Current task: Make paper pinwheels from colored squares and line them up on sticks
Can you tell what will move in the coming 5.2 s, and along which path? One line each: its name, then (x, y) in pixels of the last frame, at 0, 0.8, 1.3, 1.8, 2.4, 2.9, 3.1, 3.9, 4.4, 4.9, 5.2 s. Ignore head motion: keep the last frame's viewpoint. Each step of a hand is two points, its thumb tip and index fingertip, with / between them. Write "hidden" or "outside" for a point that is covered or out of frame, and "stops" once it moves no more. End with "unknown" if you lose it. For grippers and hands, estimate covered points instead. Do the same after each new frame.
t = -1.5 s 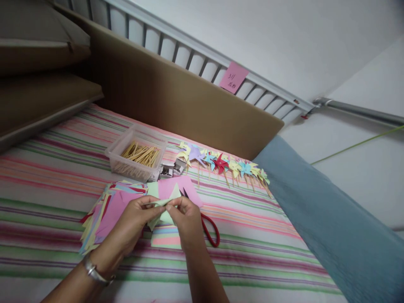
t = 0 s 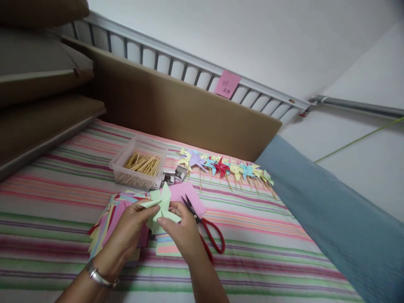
light green paper pinwheel: (162, 207) (153, 203) (108, 180) (70, 179) (58, 180) (72, 180) (111, 192) (168, 211) (168, 216) (164, 215) (163, 216)
wooden stick: hidden hidden hidden hidden hidden (141, 150) (157, 179) (184, 203) (184, 209) (180, 210) (180, 210)
left hand: (161, 205)/(163, 199) (152, 200)/(154, 197) (109, 181)/(108, 174) (68, 179)/(64, 170) (55, 176)/(49, 168) (71, 177)/(78, 173) (106, 190)/(110, 186) (173, 208)/(176, 211) (174, 213)/(177, 214) (171, 211)/(175, 211) (170, 211)/(173, 211)
right hand: (162, 217)/(164, 206) (168, 208)/(166, 207) (160, 216)/(162, 216) (146, 164)/(140, 164) (138, 165)/(141, 162) (150, 158)/(150, 160) (157, 190)/(157, 181) (190, 209)/(183, 208) (192, 213)/(187, 216) (189, 212)/(184, 218) (191, 213)/(184, 219)

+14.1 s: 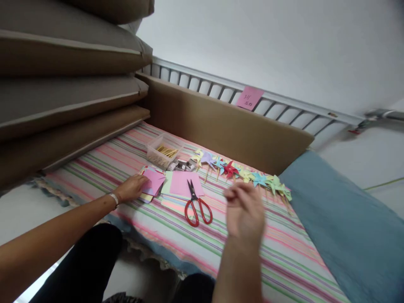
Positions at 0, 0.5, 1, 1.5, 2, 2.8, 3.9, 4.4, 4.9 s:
pink paper square with diagonal slits: (153, 180) (155, 173) (157, 166) (194, 182) (186, 183) (178, 185) (182, 185) stops

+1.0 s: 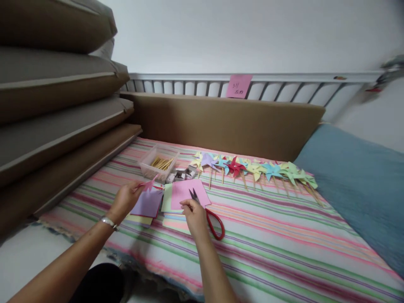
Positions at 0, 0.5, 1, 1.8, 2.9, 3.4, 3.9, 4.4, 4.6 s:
pink paper square with diagonal slits: (148, 184) (190, 194) (183, 196) (175, 200) (179, 199) (179, 199) (180, 196) (173, 195) (169, 193)
left hand: (145, 186)/(148, 185) (186, 195)/(189, 196) (179, 193)/(181, 189) (175, 193)/(173, 195) (176, 193)/(178, 194) (172, 188)/(177, 188) (180, 197)/(181, 196) (174, 193)/(175, 190) (171, 191)/(171, 189)
right hand: (185, 206)/(180, 203) (198, 193)/(196, 191) (186, 196)/(186, 191) (176, 198)/(179, 191) (181, 197)/(183, 192) (185, 193)/(187, 191) (185, 193)/(187, 191) (184, 193)/(184, 196) (190, 193)/(189, 196)

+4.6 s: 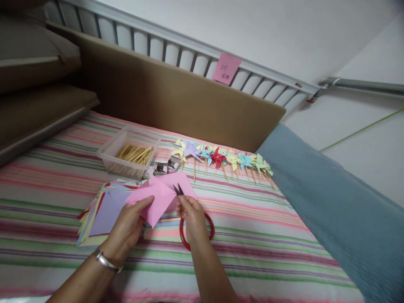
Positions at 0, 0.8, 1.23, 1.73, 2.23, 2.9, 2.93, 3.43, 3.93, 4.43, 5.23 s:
pink paper square with diagonal slits: (153, 199) (139, 186) (134, 183) (134, 182) (139, 184) (139, 185) (139, 185) (139, 185) (153, 204) (172, 206) (141, 193)
red-handled scissors: (191, 211) (186, 213) (151, 243) (147, 242) (144, 242) (145, 240) (145, 240) (147, 240) (186, 218) (197, 215) (161, 233)
left hand: (156, 196)/(154, 191) (140, 183)/(138, 179) (137, 180)/(135, 177) (136, 179)/(133, 175) (141, 182)/(141, 181) (140, 183)/(140, 181) (140, 183)/(140, 181) (140, 182)/(138, 179) (155, 198)/(158, 189) (170, 205)/(167, 204) (145, 191)/(146, 188)
right hand: (181, 196)/(178, 198) (194, 222)/(197, 201) (158, 239)/(158, 227) unknown

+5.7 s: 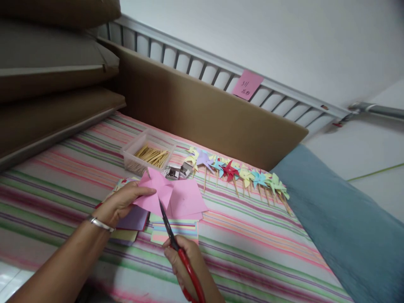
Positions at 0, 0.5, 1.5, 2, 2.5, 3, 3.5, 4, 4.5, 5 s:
pink paper square with diagonal slits: (155, 192) (157, 194) (156, 194) (179, 236) (184, 210) (169, 198) (164, 192) stops
red-handled scissors: (174, 243) (175, 242) (209, 235) (206, 228) (209, 223) (200, 228) (185, 242) stops
left hand: (158, 192)/(158, 187) (161, 193)/(162, 188) (159, 194)/(159, 190) (182, 227)/(183, 227) (191, 216)/(190, 210) (174, 200)/(174, 196) (167, 195)/(168, 192) stops
right hand: (163, 247)/(164, 250) (163, 246)/(164, 248) (198, 243)/(197, 224) (195, 236)/(196, 220) (198, 221)/(202, 213) (186, 228)/(189, 219) (174, 244)/(172, 239) (172, 248)/(171, 242) stops

